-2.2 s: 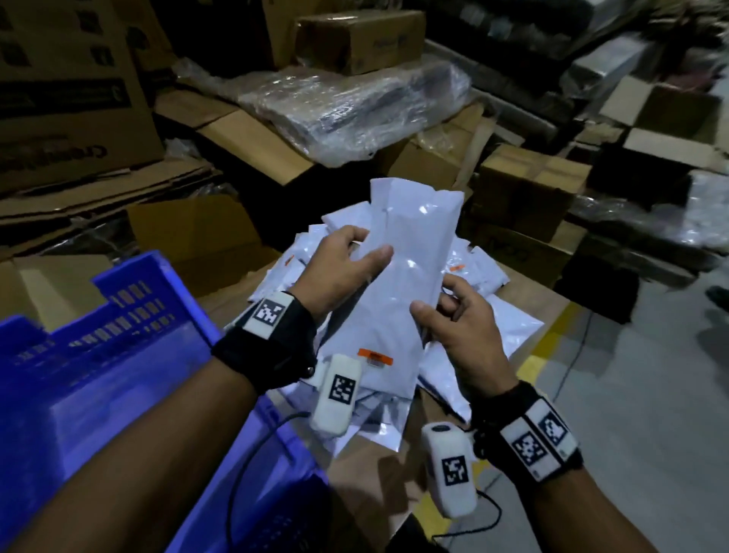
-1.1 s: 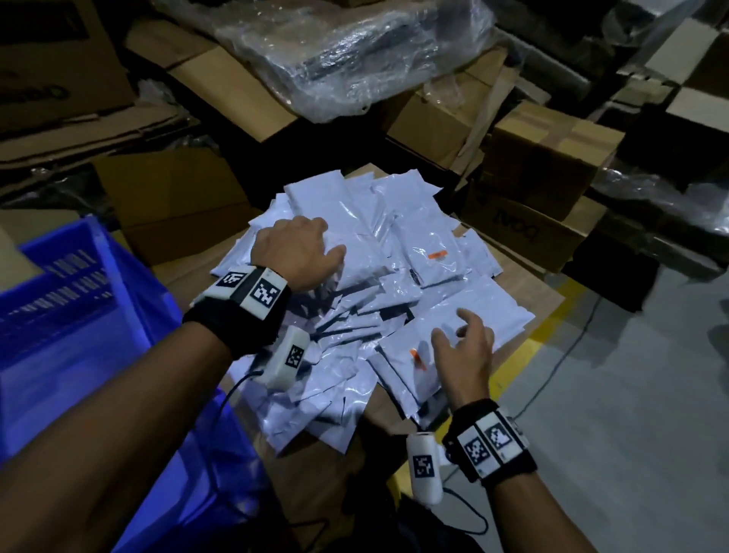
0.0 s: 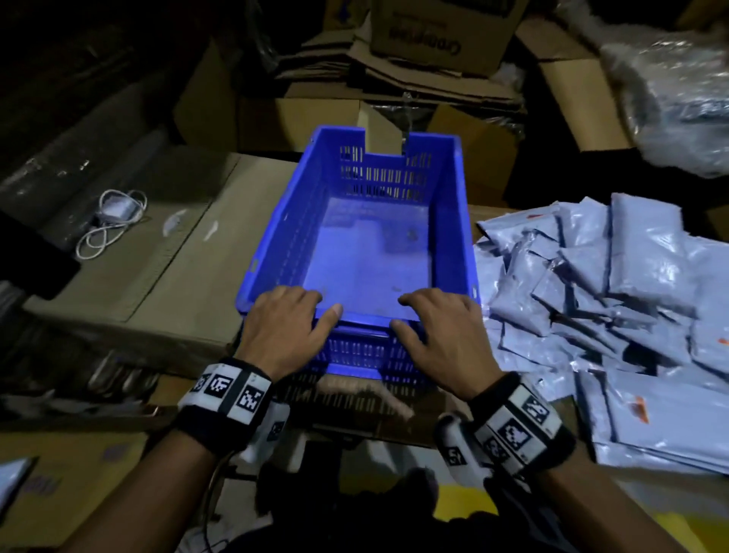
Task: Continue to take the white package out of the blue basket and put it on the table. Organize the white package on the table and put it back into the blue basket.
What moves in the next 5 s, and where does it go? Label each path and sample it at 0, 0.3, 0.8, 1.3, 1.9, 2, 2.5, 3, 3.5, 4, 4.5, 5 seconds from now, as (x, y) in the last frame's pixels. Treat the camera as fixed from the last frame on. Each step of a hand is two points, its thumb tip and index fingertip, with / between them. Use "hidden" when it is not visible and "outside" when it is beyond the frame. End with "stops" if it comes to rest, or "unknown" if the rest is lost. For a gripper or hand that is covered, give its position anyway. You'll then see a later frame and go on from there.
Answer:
white package with central orange label: (649, 249) (649, 249) (649, 249) (649, 249) (649, 249) (649, 249) (649, 249) (649, 253) (673, 183) (591, 154) (485, 155) (449, 176)
left hand: (339, 311)/(317, 311) (335, 318)/(307, 321) (324, 302)/(297, 307) (319, 298)/(292, 302) (335, 321)/(332, 306) (358, 327)/(353, 312) (604, 266)/(586, 250) (647, 254)/(609, 240) (662, 203)/(658, 184) (521, 149)/(555, 135) (400, 112)/(389, 92) (383, 162)/(388, 137)
right hand: (401, 320)/(405, 306) (373, 325)/(395, 326) (359, 307)/(385, 314) (357, 305)/(382, 307) (405, 358)/(422, 323) (424, 365)/(441, 334) (703, 308)/(714, 293) (674, 283)/(682, 284) (701, 249)/(708, 230) outside/(665, 158) (547, 182)/(540, 158) (541, 165)/(530, 174)

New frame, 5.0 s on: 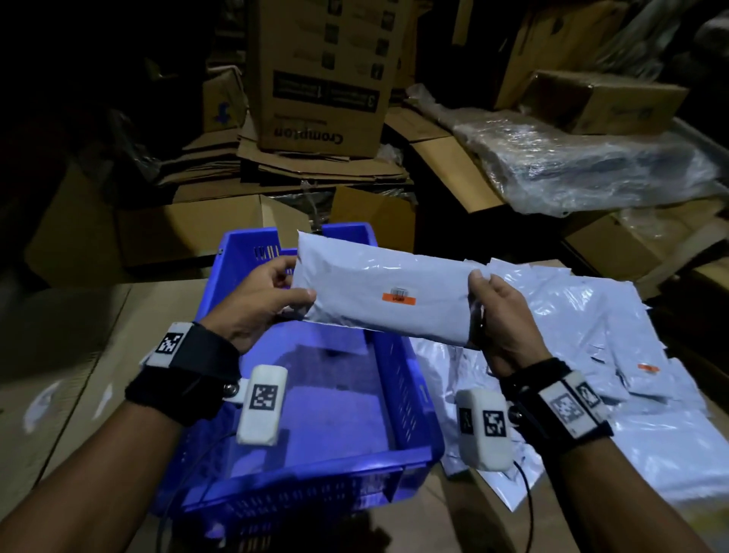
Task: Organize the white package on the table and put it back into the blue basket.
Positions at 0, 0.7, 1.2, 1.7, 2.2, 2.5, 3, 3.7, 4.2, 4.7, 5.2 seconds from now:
white package with central orange label: (385, 291) (379, 297) (359, 280) (358, 281) (361, 286) (352, 281) (303, 298) (293, 326) (300, 311) (298, 303) (297, 301)
left hand: (314, 293)/(313, 266) (294, 250)/(308, 260) (258, 239)/(270, 263) (250, 241)/(260, 259) (307, 294)/(290, 251) (275, 290)/(265, 256) (224, 324)/(218, 285) (226, 332)/(212, 287) stops
right hand: (470, 272)/(463, 282) (468, 258)/(453, 267) (438, 291)/(427, 285) (432, 290)/(424, 277) (433, 278)/(428, 266) (420, 268)/(416, 260) (335, 283)/(338, 276) (302, 346)/(299, 321) (293, 340)/(286, 323) (294, 326)/(288, 311) (297, 328)/(288, 313)

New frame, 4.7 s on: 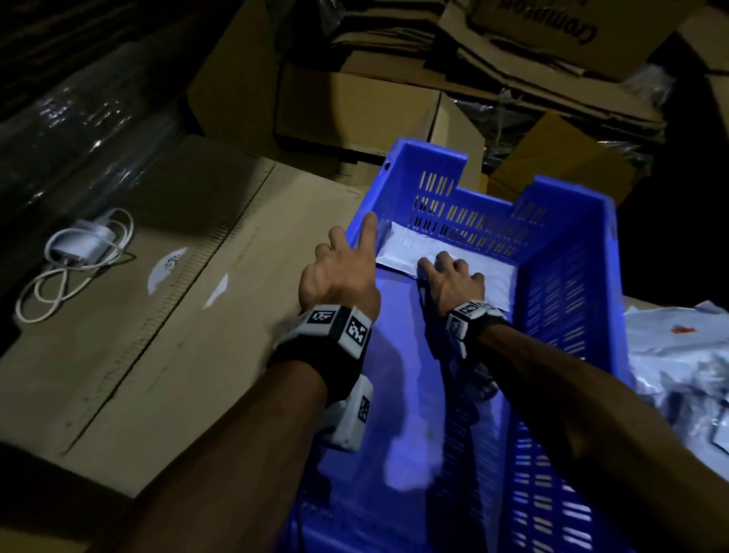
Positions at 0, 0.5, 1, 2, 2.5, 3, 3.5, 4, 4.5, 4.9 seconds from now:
left hand: (361, 280)/(366, 210) (360, 280)/(365, 210) (391, 278)/(381, 225) outside outside outside outside (720, 413)/outside (723, 407)/outside (693, 381)/(718, 341)
right hand: (428, 288)/(428, 266) (431, 293)/(428, 269) (497, 283)/(500, 269) outside outside outside outside outside outside outside

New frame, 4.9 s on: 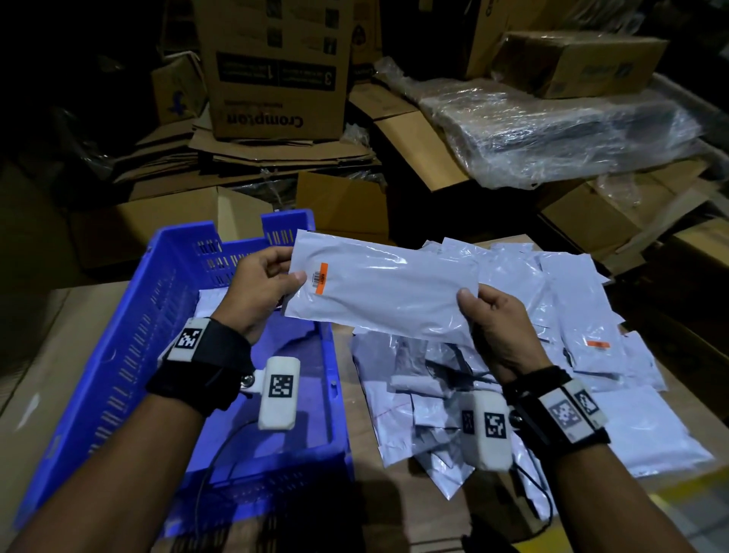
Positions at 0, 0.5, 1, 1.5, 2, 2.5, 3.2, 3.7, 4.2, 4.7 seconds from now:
white package with orange end label: (383, 287) (363, 280) (328, 280) (239, 266) (220, 278) (244, 279) (242, 284) (256, 284) stops
white package with orange end label: hidden hidden hidden hidden (481, 296) (481, 296) (481, 296) (481, 296) (481, 296) (467, 301)
left hand: (302, 277)/(305, 254) (282, 267)/(282, 246) (267, 292)/(254, 257) (249, 298)/(261, 262) (218, 311)/(235, 286) (247, 308)/(260, 288) (261, 301)/(256, 286) (268, 261)/(259, 264) (409, 263)/(395, 258) (453, 312)/(435, 308)
right hand: (451, 290)/(453, 305) (434, 318)/(433, 280) (403, 294)/(406, 266) (317, 273)/(314, 256) (311, 316)/(318, 299) (316, 315)/(315, 295) (312, 312)/(315, 292) (312, 315)/(315, 297) (450, 316)/(451, 313) (493, 316)/(499, 298)

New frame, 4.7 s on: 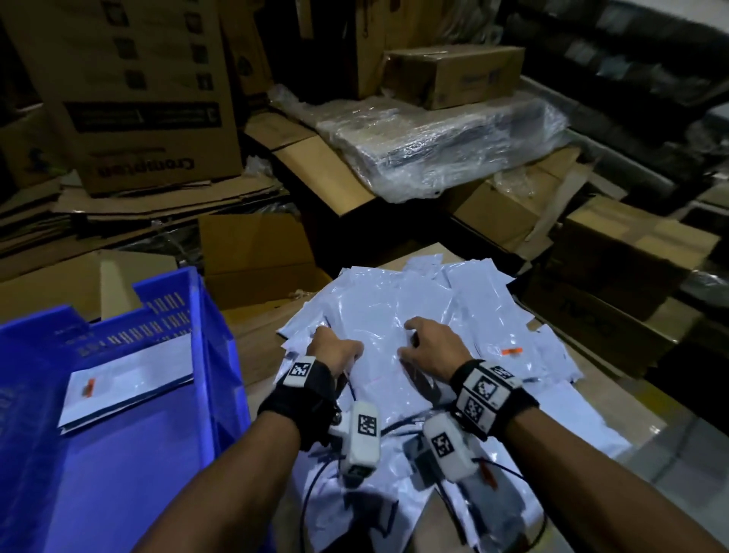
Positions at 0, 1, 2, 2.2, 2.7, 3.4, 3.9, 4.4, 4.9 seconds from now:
white package with orange end label: (376, 336) (329, 285) (276, 320) (269, 330) (273, 325) (248, 366) (217, 376) (154, 400) (80, 376)
left hand: (359, 356)/(346, 351) (272, 310)/(255, 267) (245, 320)/(232, 292) (205, 305)/(196, 287) (171, 305)/(156, 296) (153, 336)/(147, 322) (79, 342)/(94, 349) outside outside
right hand: (402, 350)/(407, 326) (379, 302)/(374, 280) (334, 376)/(332, 352) (333, 378)/(330, 360) (318, 370)/(329, 340) (311, 385)/(308, 366) (280, 378)/(278, 355) (212, 370)/(202, 361) (110, 364)/(112, 355)

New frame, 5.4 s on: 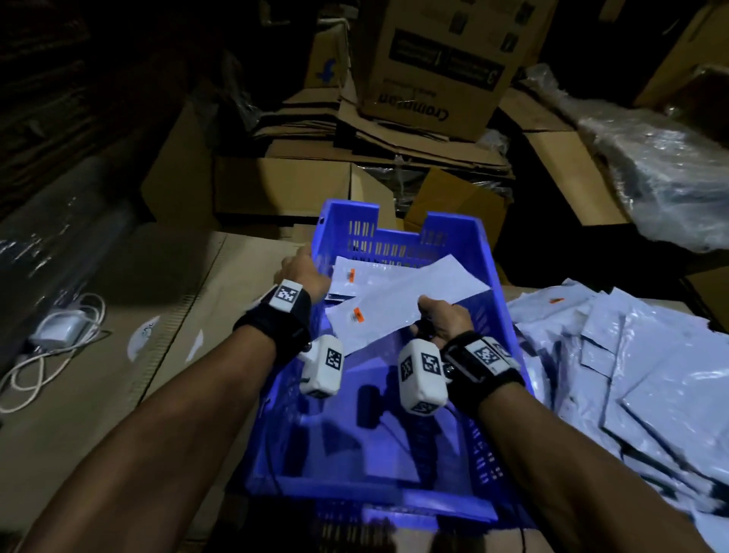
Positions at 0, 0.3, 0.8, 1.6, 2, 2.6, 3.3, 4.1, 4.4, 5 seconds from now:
white package with orange end label: (404, 300) (397, 280) (387, 280) (379, 274) stops
glossy white package: hidden hidden hidden hidden hidden hidden (728, 384) (713, 387) outside outside
left hand: (326, 279)/(317, 256) (322, 287)/(310, 249) (317, 287)/(309, 241) (315, 286)/(309, 240) (314, 287)/(308, 241) (321, 289)/(308, 246) (598, 305)/(580, 286) (668, 391)/(650, 356) (696, 384)/(697, 382) (717, 325)/(722, 319)
right hand: (415, 302)/(417, 303) (410, 293)/(412, 296) (394, 291)/(400, 301) (366, 287)/(373, 276) (370, 295)/(371, 279) (389, 287)/(394, 277) (684, 412)/(687, 390) (723, 415)/outside outside outside

